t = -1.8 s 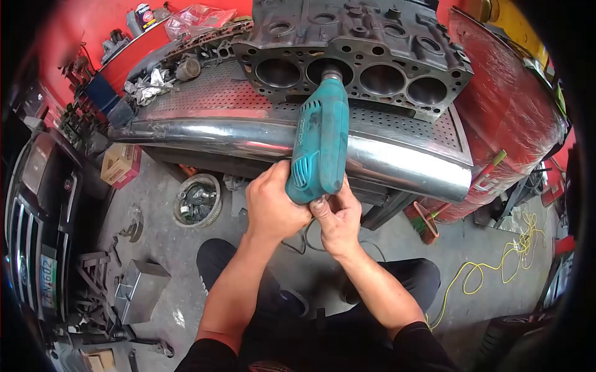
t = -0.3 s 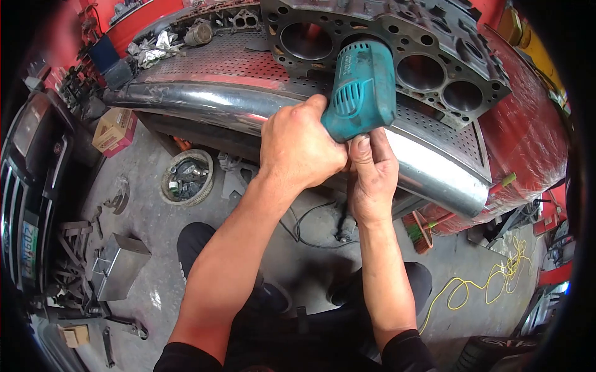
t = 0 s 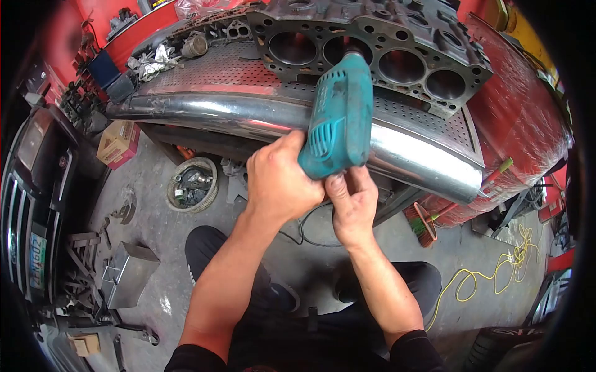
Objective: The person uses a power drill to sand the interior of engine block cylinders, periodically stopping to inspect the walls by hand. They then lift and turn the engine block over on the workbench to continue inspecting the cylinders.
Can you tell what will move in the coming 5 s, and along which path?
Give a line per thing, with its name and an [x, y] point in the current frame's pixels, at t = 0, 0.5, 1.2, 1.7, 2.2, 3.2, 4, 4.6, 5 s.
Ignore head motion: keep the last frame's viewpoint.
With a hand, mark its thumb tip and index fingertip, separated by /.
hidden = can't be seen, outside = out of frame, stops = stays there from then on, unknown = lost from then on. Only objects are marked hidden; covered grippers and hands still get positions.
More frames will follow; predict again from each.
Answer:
teal power drill with sanding attachment: [341, 116] [324, 154] [321, 158] [329, 137] [330, 125] [336, 96] [343, 90] [346, 87] [342, 96]
left hand: [330, 166]/[306, 152] [313, 216]/[293, 191] [311, 218]/[294, 194] [319, 196]/[303, 177] [324, 182]/[306, 161] [335, 143]/[315, 129] [335, 132]/[316, 107] [338, 132]/[314, 119] [334, 144]/[312, 132]
right hand: [320, 177]/[338, 137] [296, 232]/[327, 169] [294, 240]/[327, 176] [304, 211]/[337, 152] [311, 194]/[338, 140] [324, 146]/[342, 110] [340, 129]/[340, 105] [346, 123]/[342, 102] [327, 147]/[342, 110]

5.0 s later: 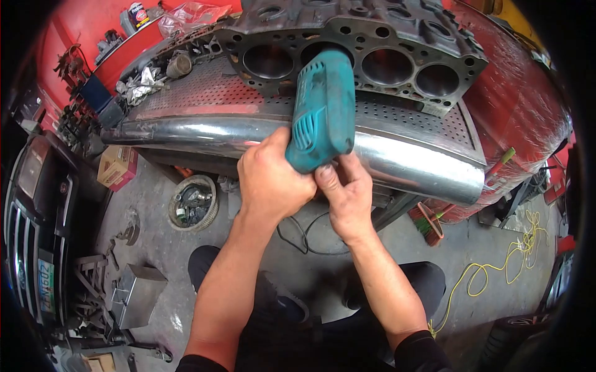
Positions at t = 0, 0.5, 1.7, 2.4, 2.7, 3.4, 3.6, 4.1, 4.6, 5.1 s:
teal power drill with sanding attachment: [324, 108] [315, 142] [310, 173] [313, 165] [314, 163] [316, 154] [318, 150] [321, 130] [323, 114] [325, 102]
left hand: [321, 160]/[296, 149] [315, 204]/[290, 185] [307, 243]/[286, 209] [299, 230]/[287, 189] [308, 230]/[287, 203] [304, 218]/[290, 184] [313, 212]/[292, 190] [324, 186]/[299, 167] [320, 162]/[302, 148] [320, 147]/[300, 136]
right hand: [311, 167]/[326, 123] [300, 223]/[327, 158] [295, 261]/[326, 190] [297, 255]/[329, 180] [300, 251]/[329, 178] [303, 240]/[333, 167] [307, 237]/[332, 164] [308, 205]/[338, 146] [310, 173]/[338, 125] [312, 153]/[337, 110]

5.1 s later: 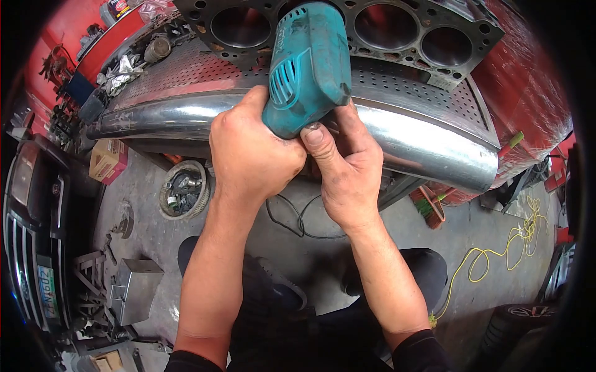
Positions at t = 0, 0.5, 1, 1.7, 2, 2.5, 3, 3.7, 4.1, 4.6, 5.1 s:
teal power drill with sanding attachment: [309, 67] [311, 59] [311, 59] [310, 73] [304, 108] [300, 139] [296, 150] [300, 141] [298, 153] [289, 181] [291, 156]
left hand: [305, 123]/[280, 110] [315, 117]/[286, 105] [315, 118]/[286, 105] [314, 132]/[285, 118] [310, 174]/[282, 152] [308, 216]/[272, 192] [300, 229]/[267, 204] [307, 222]/[268, 196] [301, 231]/[268, 206] [288, 255]/[260, 231] [284, 231]/[268, 191]
right hand: [294, 131]/[326, 78] [307, 113]/[325, 78] [307, 112]/[323, 79] [300, 141]/[328, 88] [290, 196]/[325, 127] [281, 245]/[321, 162] [274, 260]/[316, 175] unknown

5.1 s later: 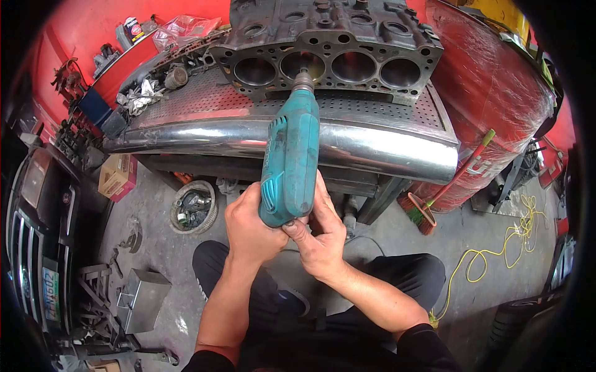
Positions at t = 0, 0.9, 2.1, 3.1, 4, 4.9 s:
teal power drill with sanding attachment: [292, 157] [293, 147] [297, 106] [300, 95] [289, 181] [426, 238]
left hand: [288, 209]/[277, 182] [297, 197]/[279, 177] [294, 151]/[282, 132] [303, 135]/[289, 127] [299, 237]/[274, 218] [307, 259]/[296, 210]
right hand: [279, 228]/[307, 172] [281, 214]/[309, 161] [290, 155]/[313, 118] [294, 136]/[315, 103] [283, 253]/[304, 199] [441, 252]/[429, 185]

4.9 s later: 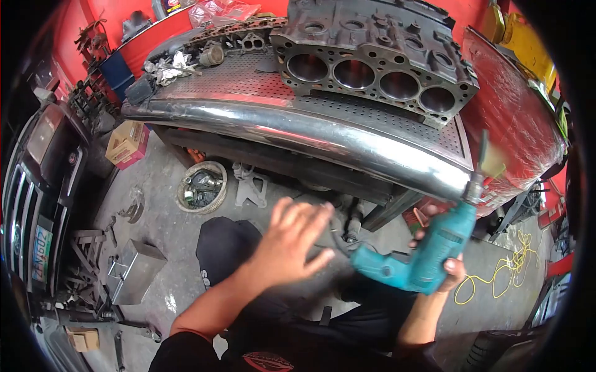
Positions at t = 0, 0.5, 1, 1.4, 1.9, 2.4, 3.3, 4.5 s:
teal power drill with sanding attachment: [438, 249] [482, 261] [483, 265] [481, 265] [479, 265] [480, 266] [480, 261] [480, 255]
left hand: [330, 254]/[330, 206] [332, 123]/[344, 84] [343, 125]/[350, 89] [347, 122]/[356, 85] [315, 103]/[341, 77] [304, 93]/[337, 69] [373, 93]/[367, 69] [375, 84]/[375, 59]
right hand: [450, 263]/[446, 204] [496, 262]/[493, 235] [495, 267]/[492, 246] [493, 266]/[489, 245] [492, 264]/[487, 242] [491, 266]/[488, 243] [496, 262]/[489, 238] [494, 257]/[486, 233]

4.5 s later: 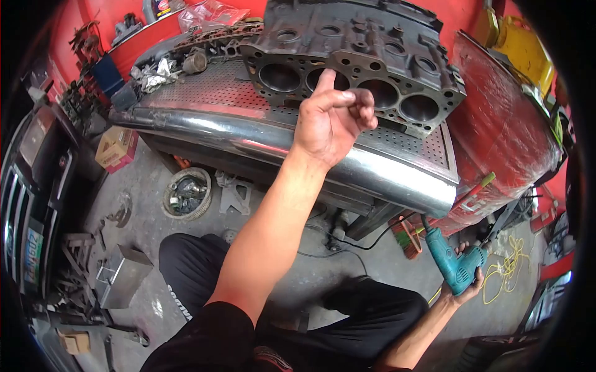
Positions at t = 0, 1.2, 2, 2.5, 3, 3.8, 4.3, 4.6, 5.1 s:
teal power drill with sanding attachment: [465, 268] [358, 285] [295, 257] [300, 264] [299, 267] [299, 272] [301, 272] [304, 275] [297, 270]
left hand: [344, 94]/[348, 67] [323, 329]/[350, 264] [289, 285]/[304, 258] [287, 292]/[312, 259] [287, 294]/[309, 261] [287, 300]/[307, 268] [292, 301]/[309, 272] [296, 304]/[312, 276] [293, 297]/[307, 267]
right hand: [480, 270]/[472, 245] [341, 304]/[382, 251] [338, 71]/[306, 27] [331, 74]/[295, 33] [331, 80]/[292, 36] [300, 83]/[310, 67] [304, 80]/[302, 65] [289, 94]/[298, 71] [340, 133]/[332, 97]

